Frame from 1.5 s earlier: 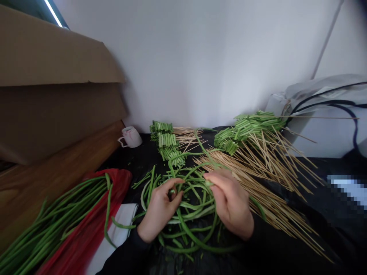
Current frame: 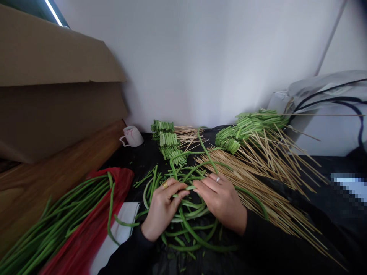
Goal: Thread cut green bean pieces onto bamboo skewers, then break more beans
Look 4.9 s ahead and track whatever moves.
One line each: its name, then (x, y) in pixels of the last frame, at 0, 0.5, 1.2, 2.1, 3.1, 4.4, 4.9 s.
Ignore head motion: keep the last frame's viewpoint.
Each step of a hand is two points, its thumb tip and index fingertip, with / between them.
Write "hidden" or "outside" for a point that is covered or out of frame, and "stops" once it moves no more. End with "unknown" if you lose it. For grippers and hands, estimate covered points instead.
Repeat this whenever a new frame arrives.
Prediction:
long green beans (small bunch): (198, 187) (197, 191) (199, 188) (198, 193) (198, 200) (198, 189) (199, 191)
handful of short green bean pieces: (171, 197) (171, 194) (150, 180) (171, 193) (172, 194) (165, 195) (177, 202)
left hand: (186, 192)/(189, 190) (187, 189)/(189, 188) (152, 171)/(153, 173) (188, 193)/(187, 199) (184, 191)/(186, 194) (182, 188)/(185, 181) (188, 195)/(191, 193)
right hand: (197, 190)/(193, 185) (192, 194)/(192, 198) (195, 190)/(192, 189) (193, 199)/(190, 197) (204, 202)/(191, 196) (197, 191)/(197, 191) (199, 192)/(194, 186)

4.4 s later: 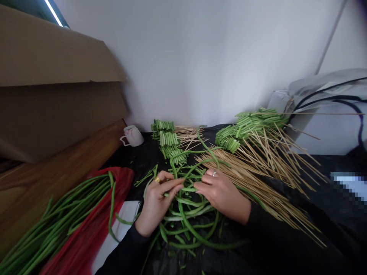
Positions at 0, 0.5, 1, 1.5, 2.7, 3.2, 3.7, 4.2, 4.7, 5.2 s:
long green beans (small bunch): (198, 188) (199, 189) (197, 190) (197, 189) (207, 190) (198, 189) (200, 183) (199, 187) (198, 187) (198, 190)
handful of short green bean pieces: (165, 193) (177, 200) (164, 188) (159, 189) (173, 191) (172, 192) (163, 187) (173, 196) (172, 192) (175, 195)
left hand: (182, 187)/(185, 180) (188, 194)/(191, 191) (179, 180)/(180, 184) (160, 170)/(162, 177) (187, 189)/(186, 191) (185, 187)/(183, 196) (178, 178)/(178, 180) (192, 196)/(188, 200) (189, 188)/(188, 190) (191, 196)/(191, 201)
right hand: (197, 190)/(197, 190) (199, 190)/(194, 185) (193, 193)/(195, 198) (194, 191)/(195, 195) (203, 194)/(200, 190) (193, 193)/(195, 191) (200, 187)/(193, 182) (199, 189)/(193, 183) (195, 191)/(192, 189) (197, 195)/(195, 197)

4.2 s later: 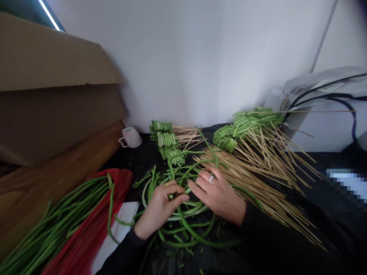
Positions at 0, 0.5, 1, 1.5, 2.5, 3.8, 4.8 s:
long green beans (small bunch): (196, 186) (195, 187) (195, 190) (194, 190) (196, 187) (197, 199) (195, 186)
handful of short green bean pieces: (171, 196) (170, 193) (173, 195) (176, 198) (160, 199) (166, 189) (172, 197)
left hand: (189, 195)/(186, 200) (186, 188)/(186, 190) (189, 196)/(189, 201) (187, 188)/(187, 202) (169, 176)/(174, 182) (179, 185)/(179, 187) (189, 199)/(188, 210)
right hand: (196, 189)/(190, 183) (192, 190)/(189, 189) (194, 195)/(193, 197) (194, 191)/(192, 198) (193, 189)/(190, 189) (197, 202)/(190, 196) (197, 188)/(190, 180)

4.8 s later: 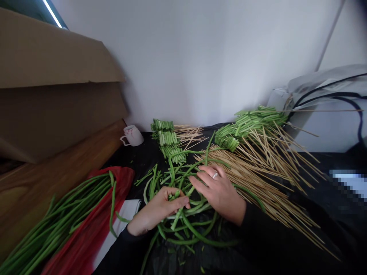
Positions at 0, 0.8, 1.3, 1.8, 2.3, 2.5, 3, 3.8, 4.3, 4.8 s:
long green beans (small bunch): (196, 185) (196, 190) (195, 188) (195, 187) (195, 189) (195, 192) (194, 195) (197, 193) (198, 186) (196, 187)
handful of short green bean pieces: (174, 196) (178, 198) (165, 188) (158, 192) (169, 190) (175, 193) (169, 190) (167, 192) (176, 195) (171, 190)
left hand: (191, 198)/(189, 208) (187, 197)/(191, 198) (178, 180)/(181, 184) (162, 173)/(166, 174) (187, 189)/(184, 192) (187, 191)/(187, 194) (185, 187)/(181, 200) (182, 192)/(188, 204) (194, 196)/(189, 200) (187, 186)/(184, 188)
right hand: (198, 186)/(191, 179) (193, 194)/(194, 198) (193, 190)/(187, 188) (194, 190)/(188, 187) (194, 191)/(187, 189) (197, 193)/(186, 190) (191, 197)/(185, 189) (196, 189)/(190, 183) (196, 189)/(191, 181) (194, 190)/(191, 186)

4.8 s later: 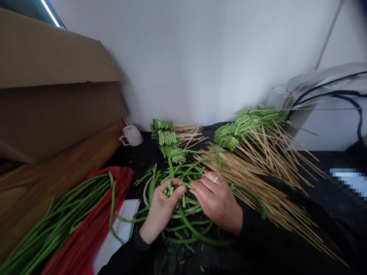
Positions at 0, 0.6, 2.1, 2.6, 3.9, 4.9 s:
handful of short green bean pieces: (170, 189) (176, 195) (156, 184) (169, 187) (166, 186) (170, 192)
left hand: (187, 186)/(183, 188) (188, 194)/(189, 191) (151, 170)/(154, 170) (186, 188)/(184, 188) (179, 184)/(179, 185) (187, 196)/(183, 200)

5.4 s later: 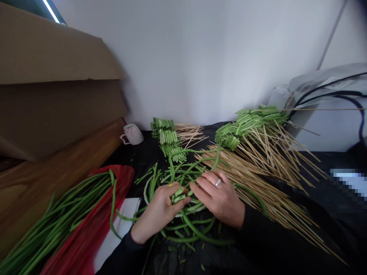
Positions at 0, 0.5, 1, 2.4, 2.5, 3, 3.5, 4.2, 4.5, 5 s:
long green beans (small bunch): (197, 189) (195, 186) (198, 187) (194, 199) (196, 199) (197, 185) (200, 186) (196, 188) (196, 184) (197, 185)
handful of short green bean pieces: (178, 196) (170, 186) (156, 181) (173, 189) (171, 186) (166, 185) (169, 188) (176, 195) (173, 187) (175, 187)
left hand: (191, 198)/(190, 198) (185, 184)/(183, 184) (158, 169)/(161, 172) (188, 190)/(186, 195) (187, 189)/(184, 192) (180, 183)/(176, 189) (188, 193)/(183, 197) (191, 201)/(188, 203) (187, 189)/(184, 189) (190, 189)/(187, 188)
right hand: (197, 190)/(191, 185) (195, 191)/(190, 181) (196, 190)/(192, 190) (191, 201)/(186, 195) (195, 200)/(188, 191) (196, 190)/(189, 181) (197, 191)/(194, 183) (194, 194)/(189, 185) (200, 188)/(192, 177) (197, 189)/(192, 185)

